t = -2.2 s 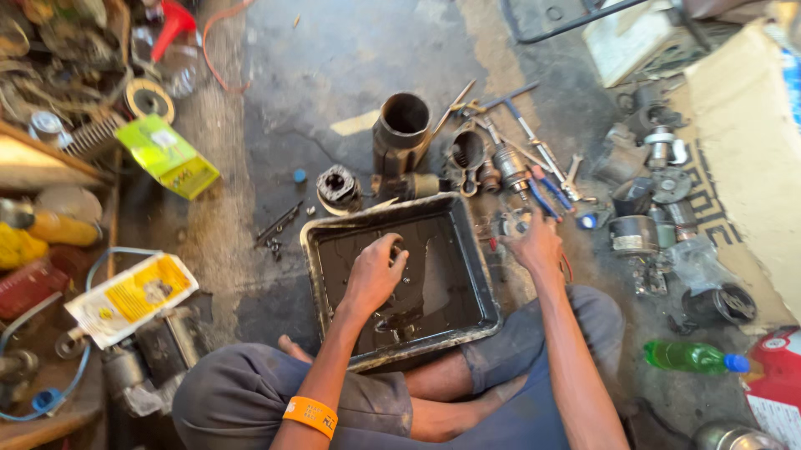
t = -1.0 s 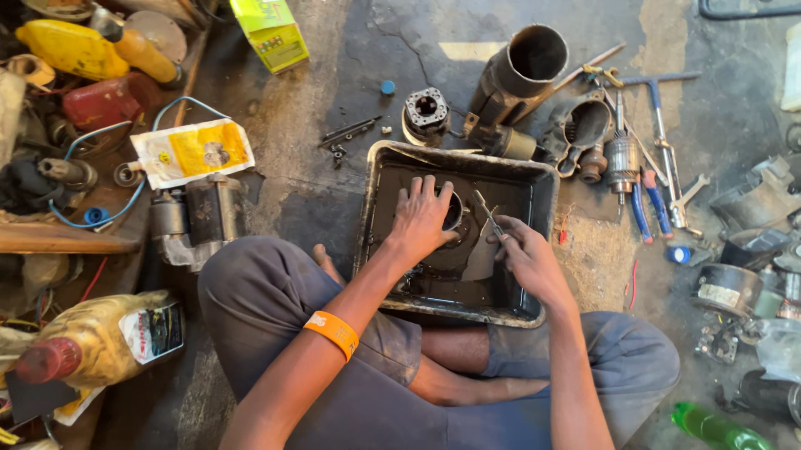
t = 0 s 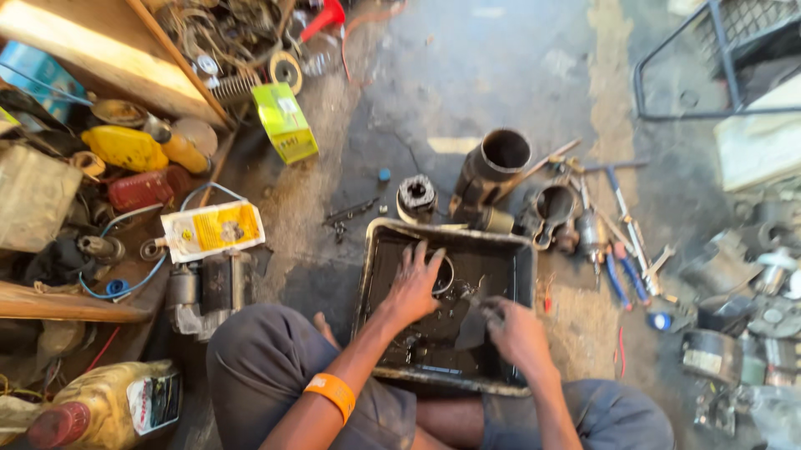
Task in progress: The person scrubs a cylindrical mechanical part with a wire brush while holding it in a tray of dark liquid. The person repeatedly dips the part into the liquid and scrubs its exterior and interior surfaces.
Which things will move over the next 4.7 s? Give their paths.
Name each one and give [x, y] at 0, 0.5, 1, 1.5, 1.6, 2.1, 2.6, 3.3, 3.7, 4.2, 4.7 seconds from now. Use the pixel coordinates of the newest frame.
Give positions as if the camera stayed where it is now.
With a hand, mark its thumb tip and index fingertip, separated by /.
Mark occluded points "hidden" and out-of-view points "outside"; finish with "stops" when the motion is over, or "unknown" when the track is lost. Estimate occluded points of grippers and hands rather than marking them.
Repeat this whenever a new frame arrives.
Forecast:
small wire brush: [486, 310] [478, 308] [478, 314] [480, 299] [486, 312] [468, 294] [465, 285] [450, 300] [458, 295] [455, 299] [469, 301]
left hand: [437, 300]/[436, 246] [426, 291]/[435, 243] [428, 289]/[431, 243] [423, 283]/[442, 243] [436, 282]/[442, 238] [432, 280]/[447, 243] [421, 280]/[448, 245] [426, 286]/[451, 248] [428, 286]/[449, 246] [427, 275]/[456, 244] [434, 284]/[459, 250]
right hand: [487, 318]/[486, 300] [482, 316]/[482, 304] [485, 326]/[483, 312] [492, 317]/[489, 299] [487, 313]/[485, 298] [480, 311]/[478, 294] [472, 299]/[464, 281] [462, 308]/[455, 288] [459, 311]/[454, 305] [463, 303]/[457, 287] [468, 303]/[463, 299]

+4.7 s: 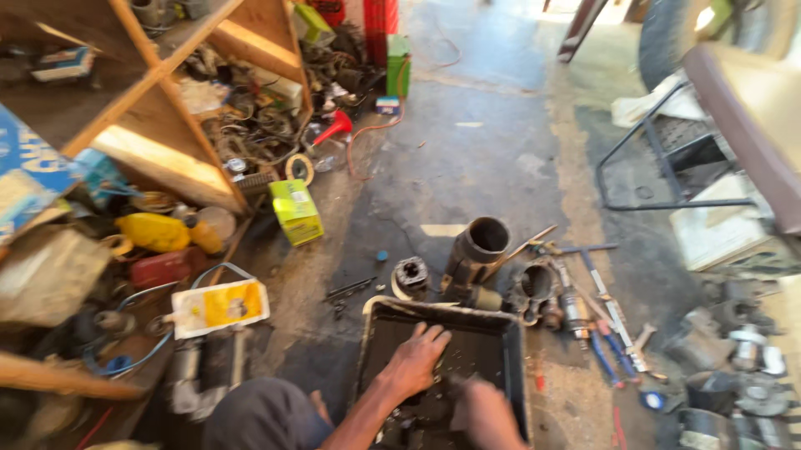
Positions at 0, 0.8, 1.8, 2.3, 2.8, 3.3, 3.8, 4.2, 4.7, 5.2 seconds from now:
cylindrical metal cup-shaped part: [434, 352] [426, 341] [436, 349] [438, 352] [437, 355] [439, 348] [444, 347] [444, 355] [450, 342] [451, 344]
small wire brush: [458, 385] [442, 376] [446, 387] [456, 367] [459, 382] [458, 380] [454, 383] [462, 381] [460, 372] [457, 376]

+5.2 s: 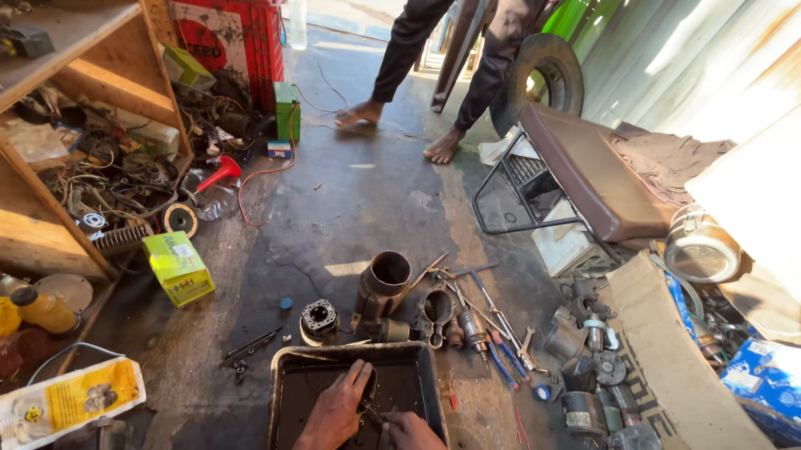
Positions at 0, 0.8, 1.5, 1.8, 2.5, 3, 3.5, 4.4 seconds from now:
small wire brush: [376, 419] [371, 429] [375, 419] [382, 418] [370, 426] [370, 426] [405, 396] [510, 345]
right hand: [385, 433]/[380, 428] [378, 429]/[374, 425] [388, 426]/[383, 422] [385, 428]/[381, 426] [382, 430]/[380, 421] [376, 434]/[373, 421] [421, 423]/[414, 416] [494, 349]/[505, 344]

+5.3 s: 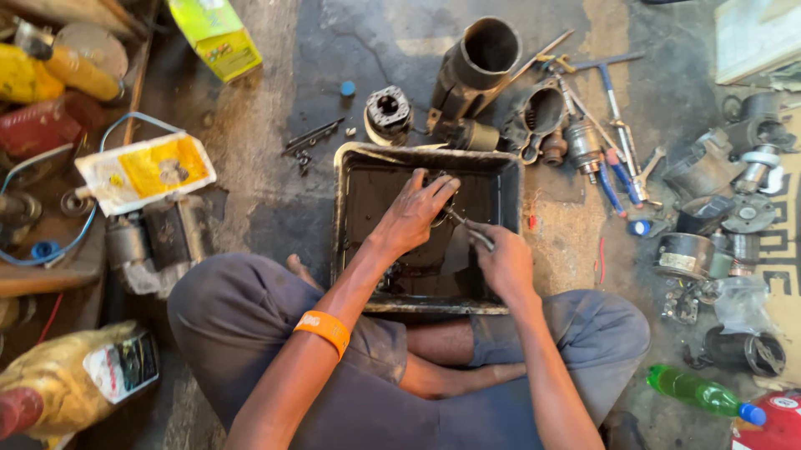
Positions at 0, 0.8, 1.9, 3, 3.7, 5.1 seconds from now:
cylindrical metal cup-shaped part: [441, 200] [441, 195] [452, 204] [428, 197] [429, 187] [435, 195]
small wire brush: [469, 228] [451, 240] [467, 234] [448, 223] [448, 230] [468, 211]
left hand: [422, 213]/[456, 181] [420, 213]/[462, 188] [419, 231]/[468, 193] [419, 217]/[438, 172] [413, 203]/[448, 170] [424, 209]/[449, 167]
right hand: [475, 241]/[472, 225] [450, 254]/[443, 244] [466, 238]/[465, 220] [464, 243]/[453, 223] [459, 246]/[452, 229] [479, 233]/[480, 214]

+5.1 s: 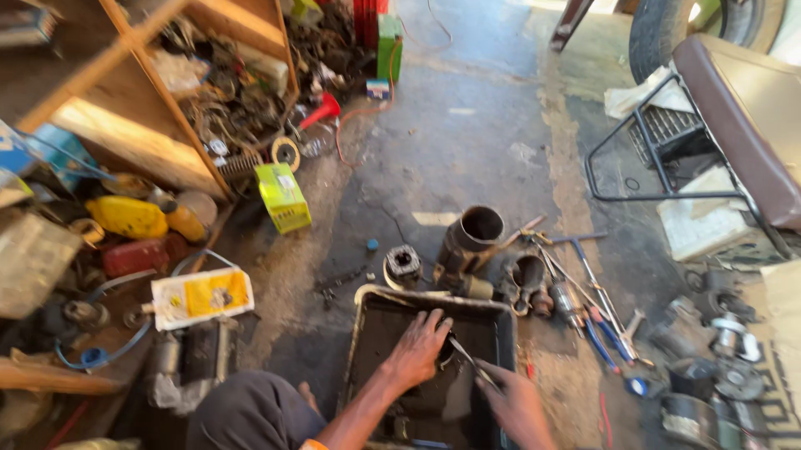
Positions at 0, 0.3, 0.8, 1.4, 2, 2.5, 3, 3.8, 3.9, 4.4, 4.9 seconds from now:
small wire brush: [471, 361] [459, 382] [468, 381] [450, 378] [458, 369] [459, 368] [447, 382] [446, 361] [441, 366] [449, 369] [448, 371]
left hand: [429, 356]/[451, 318] [429, 365]/[461, 332] [430, 369]/[457, 333] [434, 368]/[446, 327] [435, 362]/[446, 320] [438, 362]/[444, 317] [444, 365]/[444, 321] [437, 359]/[440, 319] [435, 356]/[441, 324] [439, 365]/[442, 324] [435, 368]/[441, 324]
right hand: [481, 383]/[482, 365] [460, 391]/[456, 377] [463, 392]/[462, 376] [456, 394]/[452, 373] [455, 387]/[453, 364] [451, 380]/[450, 358] [453, 392]/[449, 367] [447, 383]/[441, 359] [449, 382]/[444, 360] [453, 377]/[449, 357] [457, 390]/[450, 364]

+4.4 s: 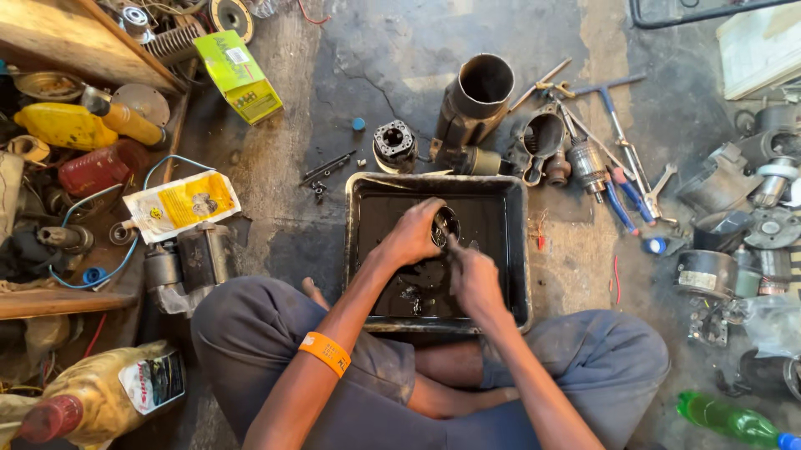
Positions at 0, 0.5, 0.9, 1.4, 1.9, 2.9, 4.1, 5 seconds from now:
small wire brush: [452, 245] [452, 247] [455, 249] [445, 244] [476, 257] [468, 270] [461, 243] [462, 246]
left hand: [442, 242]/[443, 199] [438, 245]/[443, 199] [441, 249]/[445, 197] [434, 237]/[441, 189] [421, 237]/[440, 184] [423, 248]/[429, 196] [429, 236]/[456, 202] [427, 235]/[453, 200]
right hand: [456, 253]/[452, 233] [461, 265]/[454, 240] [468, 269]/[463, 258] [463, 263]/[455, 240] [479, 270]/[478, 251] [474, 283]/[473, 267] [468, 262]/[461, 254] [470, 264]/[462, 256]

